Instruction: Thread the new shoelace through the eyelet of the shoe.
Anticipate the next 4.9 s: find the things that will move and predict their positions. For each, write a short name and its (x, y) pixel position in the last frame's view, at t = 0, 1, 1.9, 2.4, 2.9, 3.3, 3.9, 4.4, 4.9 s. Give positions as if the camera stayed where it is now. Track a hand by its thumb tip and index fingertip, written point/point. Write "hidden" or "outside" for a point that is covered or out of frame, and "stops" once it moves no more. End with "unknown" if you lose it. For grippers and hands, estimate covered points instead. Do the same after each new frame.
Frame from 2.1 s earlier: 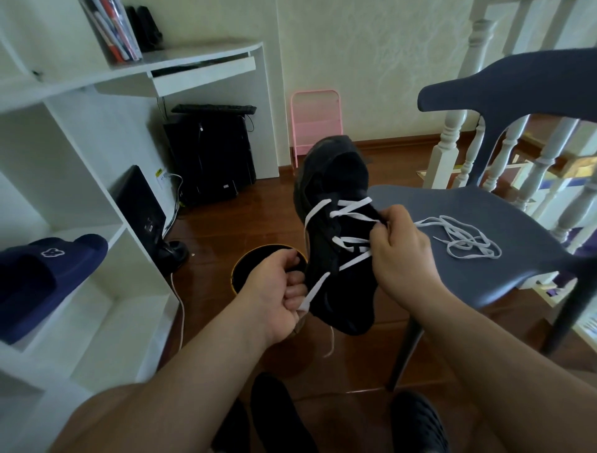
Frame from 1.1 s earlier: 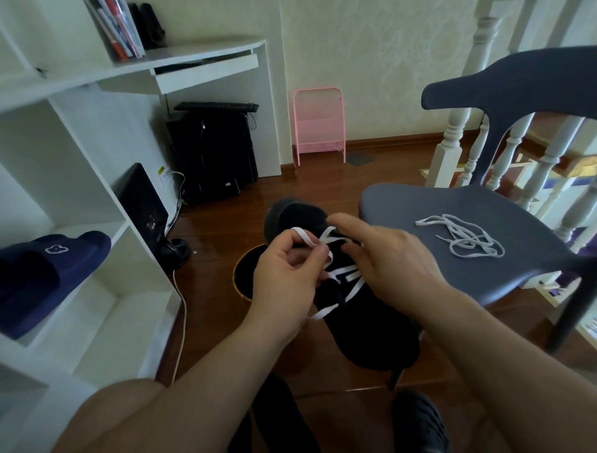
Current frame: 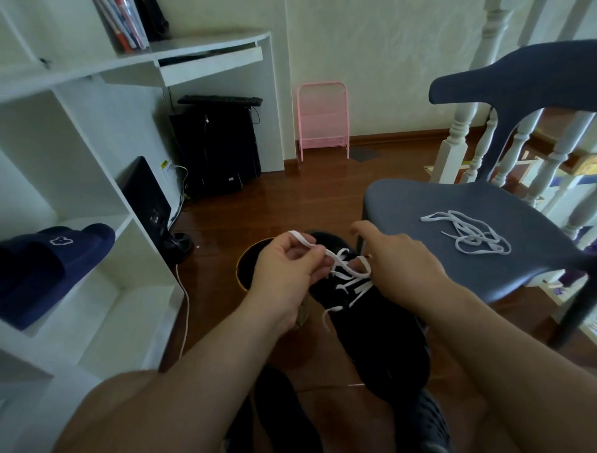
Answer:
black sneaker: (366, 313) (365, 312) (370, 316) (367, 313) (371, 318) (371, 318) (372, 286) (358, 302) (355, 305)
white shoelace: (343, 271) (336, 272) (338, 277) (335, 272) (343, 280) (337, 269) (349, 257) (353, 279) (352, 270)
left hand: (319, 250)/(319, 245) (299, 235)/(304, 229) (261, 197)/(283, 208) (260, 216)/(253, 192) (324, 235)/(333, 239) (318, 242)/(317, 259) (292, 227)/(300, 173) (341, 241)/(342, 233) (336, 237)/(342, 236)
right hand: (367, 257)/(354, 233) (345, 254)/(342, 235) (364, 258)/(349, 254) (349, 262)/(353, 249) (347, 261)/(360, 258) (353, 265)/(363, 255) (379, 241)/(374, 232) (354, 257)/(347, 262) (362, 251)/(351, 254)

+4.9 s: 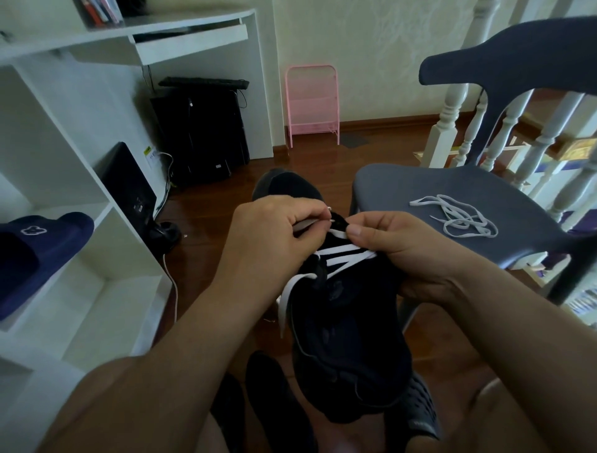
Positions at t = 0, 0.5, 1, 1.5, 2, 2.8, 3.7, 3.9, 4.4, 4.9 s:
black sneaker: (340, 290) (328, 285) (327, 289) (329, 253) (324, 242) (302, 222) (294, 233) (310, 244) (296, 238) (305, 242)
white shoelace: (338, 254) (327, 262) (322, 266) (331, 225) (325, 223) (302, 208) (299, 214) (311, 225) (303, 225) (311, 227)
left hand: (321, 220)/(327, 219) (327, 228)/(326, 227) (322, 233)/(313, 216) (322, 228)/(299, 230) (293, 229)/(290, 241) (265, 210)/(268, 220) (265, 218)/(262, 231) (280, 225)/(277, 238) (265, 221)/(265, 232) (272, 223)/(271, 236)
right hand: (347, 234)/(337, 238) (338, 240)/(327, 239) (321, 242)/(330, 231) (360, 203)/(359, 216) (360, 209)/(358, 219) (372, 213)/(377, 220) (375, 231)/(375, 227) (343, 221)/(342, 219) (373, 262)/(390, 267) (350, 228)/(354, 245)

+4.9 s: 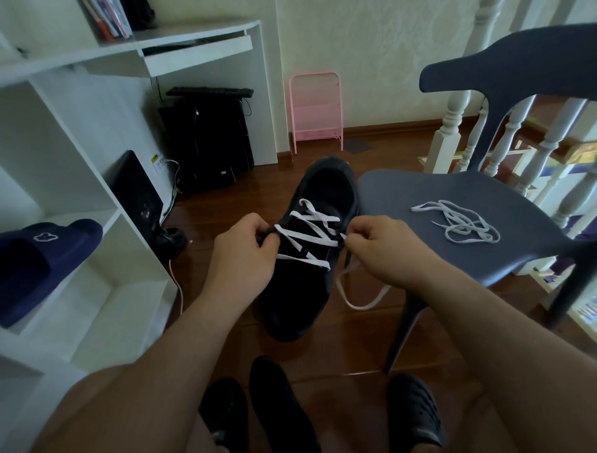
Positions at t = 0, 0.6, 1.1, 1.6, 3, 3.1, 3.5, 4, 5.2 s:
black sneaker: (306, 248) (309, 247) (320, 262) (328, 275) (335, 268) (327, 251) (312, 226) (323, 233) (341, 226)
white shoelace: (312, 234) (313, 233) (318, 242) (318, 242) (320, 236) (320, 223) (306, 206) (323, 207) (337, 200)
left hand: (274, 230)/(272, 242) (277, 230)/(275, 243) (295, 230)/(303, 228) (308, 240)/(321, 240) (313, 240)/(309, 210) (302, 233)/(294, 204) (289, 222)/(271, 194) (297, 215)/(287, 204) (270, 202)/(270, 208)
right hand: (350, 234)/(354, 251) (366, 217)/(366, 221) (336, 219)/(321, 218) (324, 220)/(320, 223) (322, 225)/(330, 210) (324, 217)/(341, 216) (334, 221)/(340, 221) (364, 216)/(355, 223) (381, 203)/(378, 212)

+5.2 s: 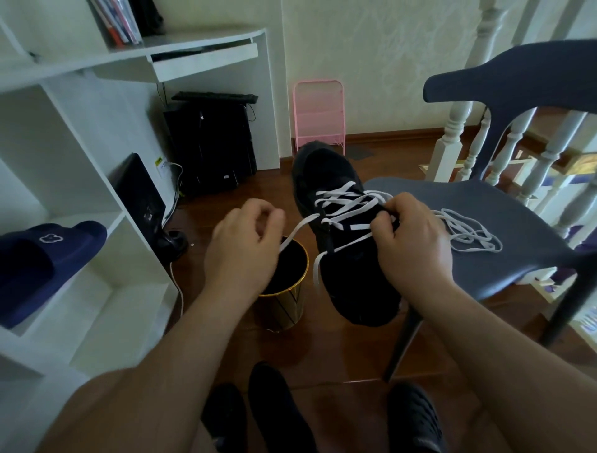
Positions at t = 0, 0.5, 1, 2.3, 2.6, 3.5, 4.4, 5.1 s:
black sneaker: (347, 234) (353, 230) (350, 239) (325, 289) (330, 294) (329, 302) (343, 253) (329, 239)
white shoelace: (343, 207) (347, 206) (340, 213) (325, 262) (332, 263) (323, 274) (340, 224) (332, 211)
left hand: (277, 209)/(277, 214) (241, 211)/(241, 225) (282, 215)/(283, 226) (310, 239)/(324, 196) (329, 250)/(332, 219) (327, 257)/(318, 233) (343, 268)/(315, 261) (299, 235)/(291, 225)
right hand: (386, 211)/(384, 220) (391, 207)/(389, 215) (384, 211)/(382, 219) (348, 252)/(332, 255) (352, 251)/(333, 253) (336, 260)/(336, 227) (376, 233)/(365, 217) (377, 209)/(377, 212)

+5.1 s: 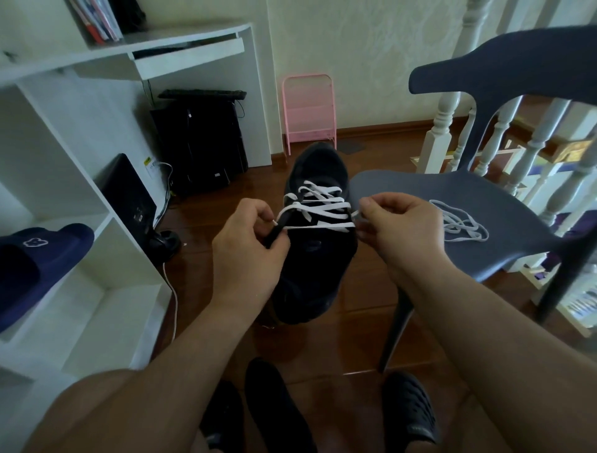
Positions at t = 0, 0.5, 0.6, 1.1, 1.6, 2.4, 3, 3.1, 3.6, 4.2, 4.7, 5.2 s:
black sneaker: (313, 234) (305, 236) (303, 238) (297, 241) (286, 238) (295, 244) (293, 257) (295, 264) (301, 259) (306, 246) (305, 241) (314, 240)
white shoelace: (317, 205) (311, 212) (311, 214) (308, 216) (301, 216) (306, 218) (308, 230) (312, 238) (317, 235) (311, 217) (309, 207) (323, 202)
left hand: (284, 230)/(275, 220) (277, 226)/(266, 215) (274, 227)/(264, 215) (266, 225)/(257, 209) (256, 218)/(244, 204) (248, 233)/(273, 238) (260, 231)/(287, 232) (264, 235)/(291, 239) (256, 255)/(283, 261) (261, 245)/(289, 246) (264, 241)/(289, 239) (281, 249)/(305, 251)
right hand: (361, 202)/(362, 205) (340, 212)/(337, 216) (340, 218)/(340, 218) (341, 236)/(337, 240) (355, 270)/(362, 274) (341, 247)/(344, 264) (375, 247)/(349, 224) (365, 250)/(342, 220) (320, 241)/(326, 209) (329, 238)/(317, 211) (323, 227)/(322, 211) (327, 234)/(319, 232)

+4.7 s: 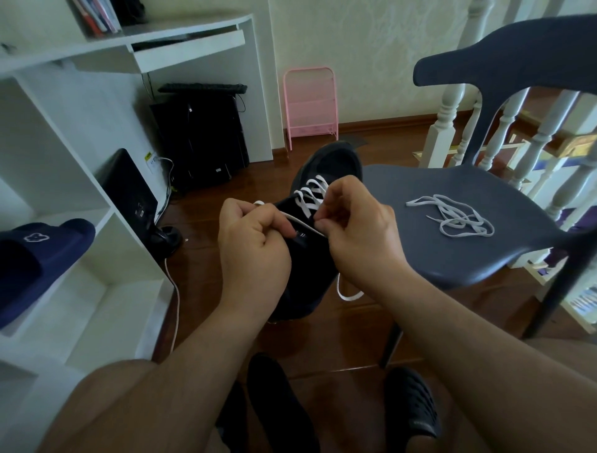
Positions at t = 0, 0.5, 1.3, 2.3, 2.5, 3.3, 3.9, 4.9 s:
black sneaker: (308, 235) (317, 235) (315, 245) (327, 269) (328, 266) (330, 263) (334, 266) (329, 250)
white shoelace: (312, 201) (325, 196) (320, 202) (316, 234) (318, 234) (326, 232) (333, 234) (323, 231)
left hand: (265, 235)/(291, 233) (283, 244)/(307, 246) (275, 242)/(302, 241) (301, 239)/(321, 230) (307, 237)/(321, 224) (317, 232)/(318, 216) (321, 234)/(324, 215) (312, 224)/(313, 209)
right hand: (326, 221)/(324, 205) (330, 229)/(322, 227) (316, 225)/(317, 232) (324, 218)/(310, 217) (322, 219)/(310, 219) (324, 217)/(338, 185) (329, 224)/(333, 203) (316, 222)/(332, 205)

